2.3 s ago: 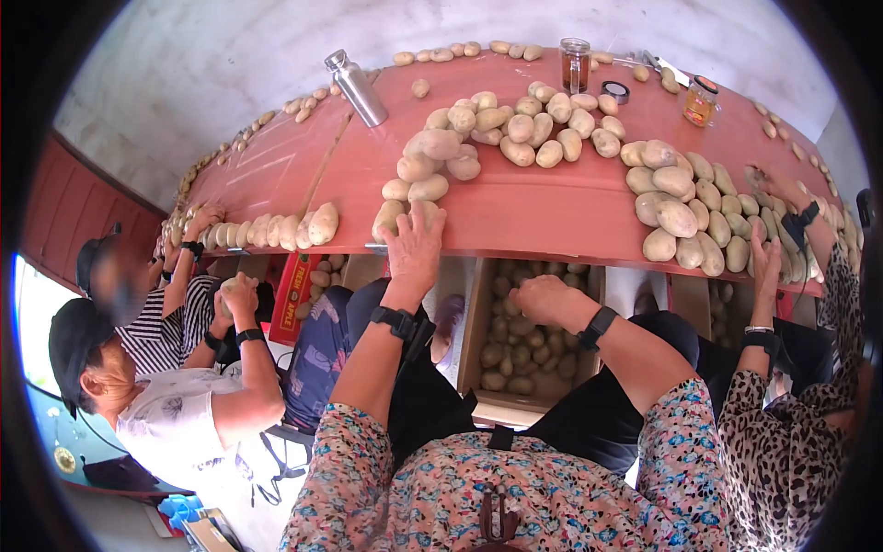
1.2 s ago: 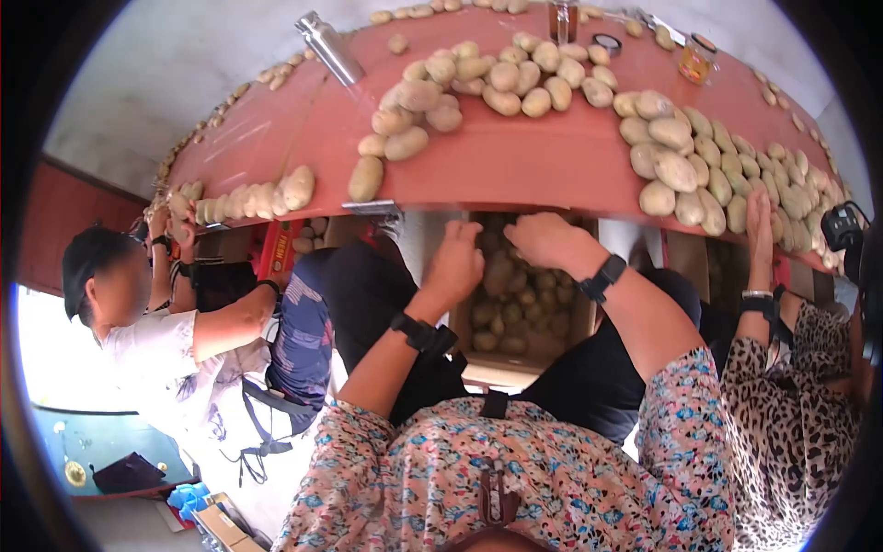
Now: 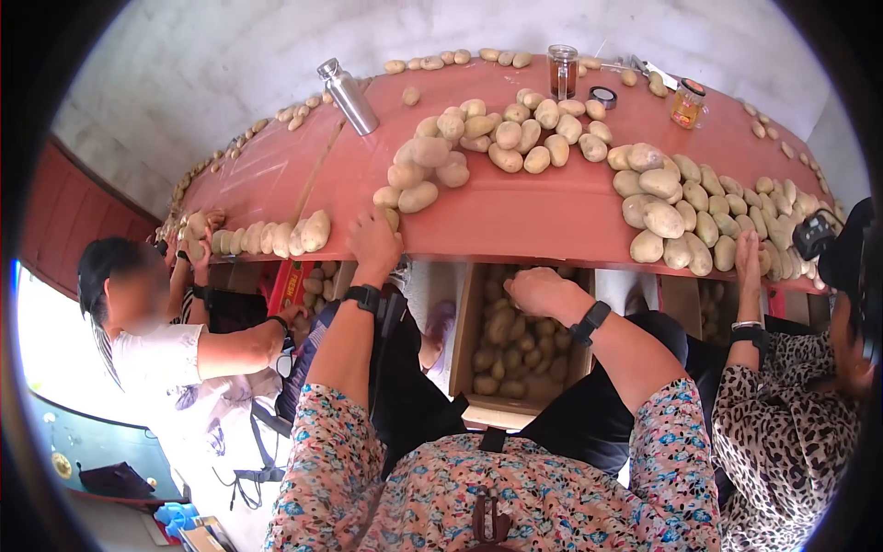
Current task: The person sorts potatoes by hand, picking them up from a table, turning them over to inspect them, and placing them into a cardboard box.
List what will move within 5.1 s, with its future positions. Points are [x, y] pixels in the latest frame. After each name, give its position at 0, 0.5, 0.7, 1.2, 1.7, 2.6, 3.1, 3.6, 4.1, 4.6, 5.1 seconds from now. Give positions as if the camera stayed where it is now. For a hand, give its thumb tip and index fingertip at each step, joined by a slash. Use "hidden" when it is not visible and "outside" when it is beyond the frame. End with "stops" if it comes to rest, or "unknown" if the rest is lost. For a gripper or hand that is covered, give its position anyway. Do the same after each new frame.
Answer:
oblong yellowish potato: [386, 219] [466, 286] [489, 346] hidden hidden hidden hidden hidden hidden hidden hidden
oval yellow potato: [537, 159] [537, 159] [537, 159] [537, 159] [537, 159] [537, 159] [536, 159] [498, 204] [497, 231] [524, 298] hidden
oval yellow potato: [557, 149] [557, 149] [557, 149] [557, 149] [557, 149] [557, 149] [557, 149] [557, 149] [557, 149] [554, 148] [571, 164]
left hand: [394, 236]/[377, 212] [461, 281]/[459, 281] [491, 327]/[495, 335] [544, 357]/[540, 358] [512, 288]/[510, 293] [452, 190]/[469, 197] [470, 195]/[487, 204] [482, 195]/[501, 197] [481, 208]/[499, 218] [527, 270]/[540, 286] [533, 278]/[543, 288]
right hand: [523, 300]/[518, 291] [525, 302]/[524, 292] [530, 300]/[528, 292] [539, 297]/[536, 293] [506, 279]/[505, 265] [521, 198]/[529, 161] [526, 170]/[530, 151] [495, 186]/[491, 196] [545, 175]/[548, 171] [553, 174]/[543, 156] [573, 150]/[569, 153]

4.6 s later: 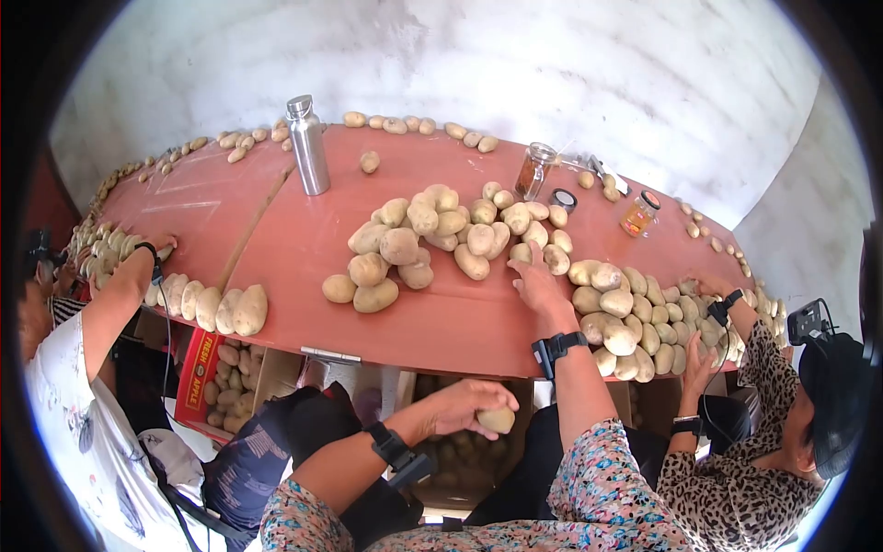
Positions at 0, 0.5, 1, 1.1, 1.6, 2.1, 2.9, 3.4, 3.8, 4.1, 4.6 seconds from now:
oval yellow potato: [520, 255] [540, 278] [495, 386] [496, 403] hidden hidden hidden hidden hidden hidden hidden
pale oval potato: [480, 239] [480, 239] [480, 239] [480, 239] [480, 239] [481, 240] [501, 276] [490, 377] [486, 393] hidden hidden
oblong tan potato: [470, 262] [470, 262] [470, 262] [470, 262] [470, 262] [470, 262] [470, 262] [470, 262] [466, 265] [469, 260] [496, 384]
left hand: [506, 395]/[514, 408] [498, 393]/[503, 400] [506, 361]/[514, 377] [508, 384]/[511, 403] [497, 405]/[501, 404] [490, 357]/[498, 362] [462, 326]/[483, 340] [488, 349]/[496, 377] [482, 388]/[482, 393] [490, 394]/[491, 393] [479, 384]/[492, 398]
right hand: [519, 285]/[510, 264] [552, 270]/[544, 270] [504, 350]/[501, 359] [515, 330]/[510, 339] [520, 308]/[513, 310] [475, 265]/[486, 232] [514, 258]/[490, 277] [491, 284]/[490, 287] [457, 277]/[466, 250] [458, 268]/[462, 243] [507, 361]/[495, 381]

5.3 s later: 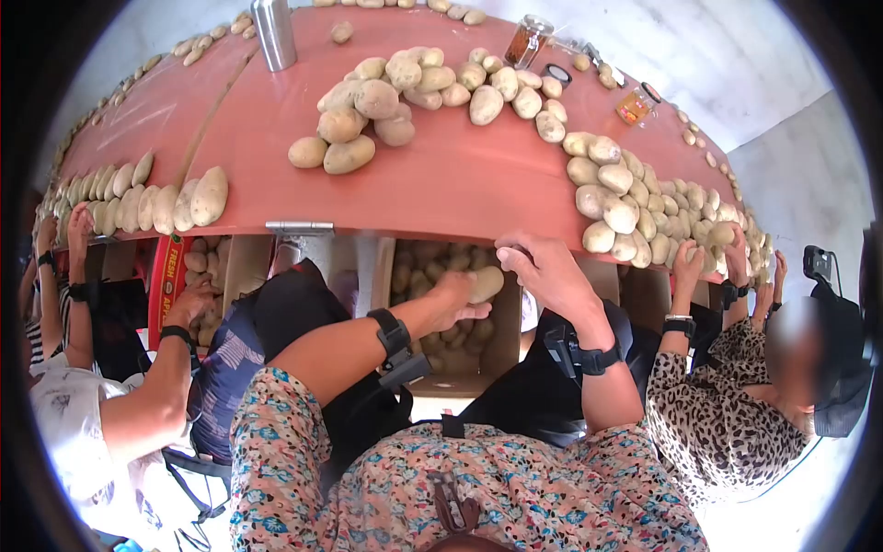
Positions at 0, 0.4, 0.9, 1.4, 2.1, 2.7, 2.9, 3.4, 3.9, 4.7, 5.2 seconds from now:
pale oblong potato: [486, 105] [486, 105] [483, 103] [489, 121] [492, 287] hidden hidden hidden hidden hidden hidden
large pinkish-tan potato: [377, 98] [377, 98] [377, 98] [377, 98] [377, 98] [377, 98] [377, 98] [377, 98] [377, 98] [385, 107] [395, 105]
left hand: [474, 275]/[481, 280] [490, 285]/[490, 280] [504, 286]/[505, 293] [504, 285]/[504, 291] [506, 265]/[509, 274] [498, 349]/[494, 343] [522, 357]/[521, 349] [503, 255]/[503, 243] [387, 106]/[382, 56] [390, 120]/[381, 84] [410, 111]/[395, 76]
right hand: [506, 254]/[504, 248] [501, 203]/[498, 189] [471, 111]/[502, 86] [487, 130]/[501, 111] [495, 251]/[509, 254] [473, 268]/[454, 309] [488, 217]/[469, 255] [525, 185]/[505, 205] [517, 151]/[507, 169] [517, 164]/[509, 180] [532, 160]/[518, 174]

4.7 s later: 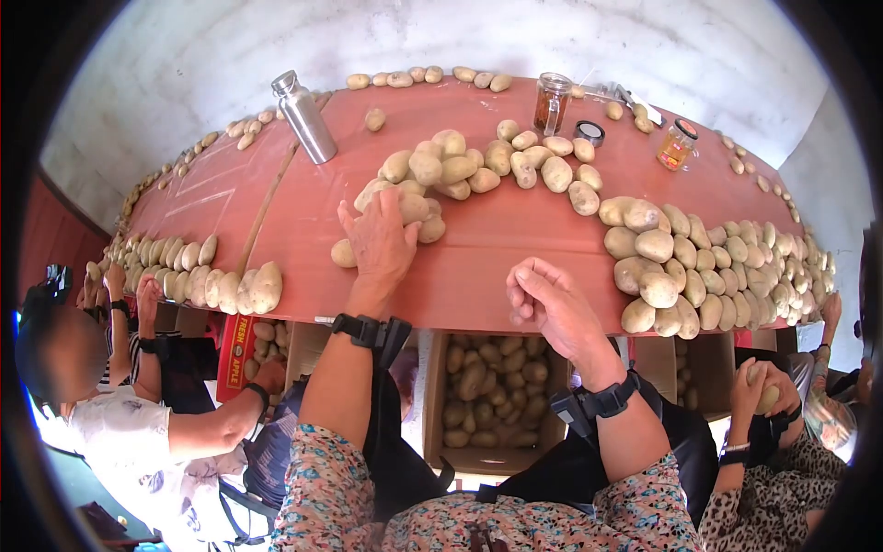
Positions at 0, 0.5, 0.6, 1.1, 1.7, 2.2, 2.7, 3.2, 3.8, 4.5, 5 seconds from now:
large pinkish-tan potato: [410, 208] [413, 210] [430, 223] [511, 364] hidden hidden hidden hidden hidden hidden hidden
plump tan potato: [366, 233] [366, 233] [366, 233] [366, 233] [366, 233] [429, 309] [498, 386] hidden hidden hidden hidden
large oblong yellowish potato: [386, 255] [386, 255] [386, 255] [386, 255] [386, 255] [386, 255] [386, 255] [386, 255] [391, 250] [428, 278] [461, 313]
left hand: [414, 224]/[397, 191] [425, 218]/[403, 187] [444, 233]/[425, 202] [506, 364]/[522, 346] [439, 254]/[435, 236] [381, 242]/[361, 213] [498, 386]/[508, 372] [521, 356]/[523, 350] [399, 267]/[387, 241] [411, 257]/[411, 246] [452, 293]/[440, 269]
right hand: [521, 270]/[515, 286] [537, 262]/[525, 278] [557, 249]/[542, 265] [567, 249]/[552, 260] [539, 261]/[532, 277] [526, 269]/[521, 283] [546, 263]/[535, 276] [542, 269]/[535, 287] [505, 279]/[501, 295] [501, 289]/[498, 303] [479, 292]/[479, 307]

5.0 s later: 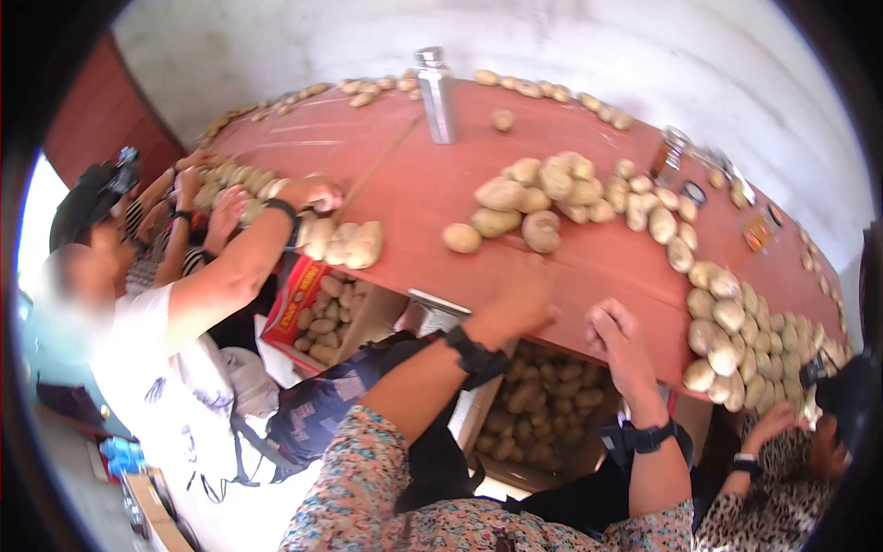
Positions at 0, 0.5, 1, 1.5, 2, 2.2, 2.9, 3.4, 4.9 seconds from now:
large oblong yellowish potato: [560, 327] [586, 375] hidden hidden hidden hidden hidden hidden hidden
yellowish potato: hidden hidden hidden hidden hidden hidden [512, 190] [567, 268] hidden
left hand: [553, 306]/[548, 280] [581, 390]/[604, 366] [588, 391]/[605, 383] [600, 344]/[605, 336] [555, 247]/[552, 224] [522, 202]/[510, 169] [525, 198]/[509, 177] [576, 285]/[587, 273] [569, 209]/[572, 178]
right hand: [594, 312]/[587, 325] [650, 298]/[639, 309] [645, 306]/[633, 317] [627, 307]/[619, 318] [618, 309]/[610, 322] [613, 310]/[606, 321] [600, 310]/[596, 322] [627, 296]/[618, 306] [579, 294]/[578, 303]

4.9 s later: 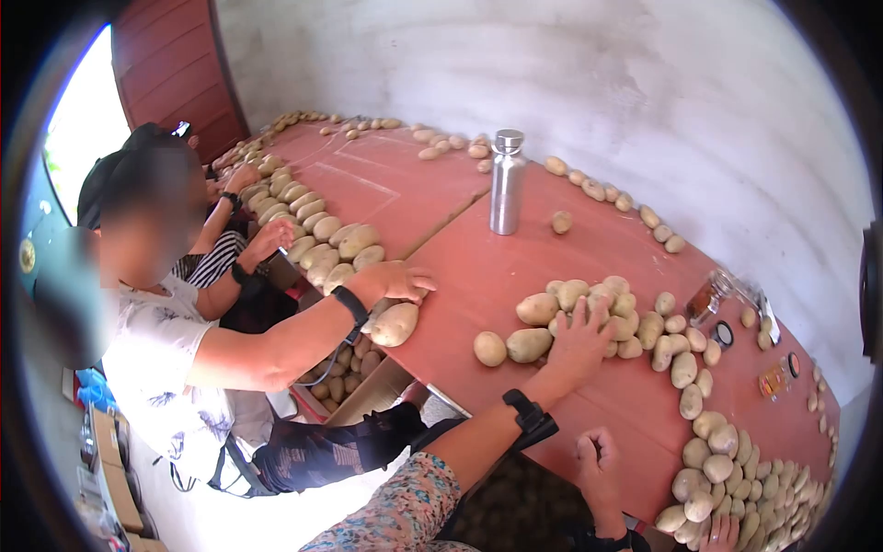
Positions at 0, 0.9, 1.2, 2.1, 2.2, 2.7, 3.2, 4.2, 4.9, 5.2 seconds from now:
oval greenish-yellow potato: hidden [596, 393] [596, 393] [594, 420] [596, 421] [595, 453] [581, 518] hidden hidden hidden
smooth oval potato: hidden hidden hidden [600, 389] [600, 389] [600, 389] [600, 389] hidden hidden [587, 422]
left hand: [600, 346]/[613, 318] [597, 353]/[604, 340] [604, 370]/[608, 363] [589, 415]/[603, 404] [590, 424]/[607, 408] [587, 468]/[607, 447] [572, 517]/[597, 514] [597, 410]/[618, 396] [591, 409]/[603, 394] [585, 430]/[592, 410]
right hand: [583, 439]/[580, 447] [559, 447]/[559, 452] [557, 453]/[558, 456] [546, 494]/[553, 492] [553, 489]/[558, 487] [631, 458]/[627, 457] [650, 455]/[645, 457] [631, 460]/[627, 460] stops

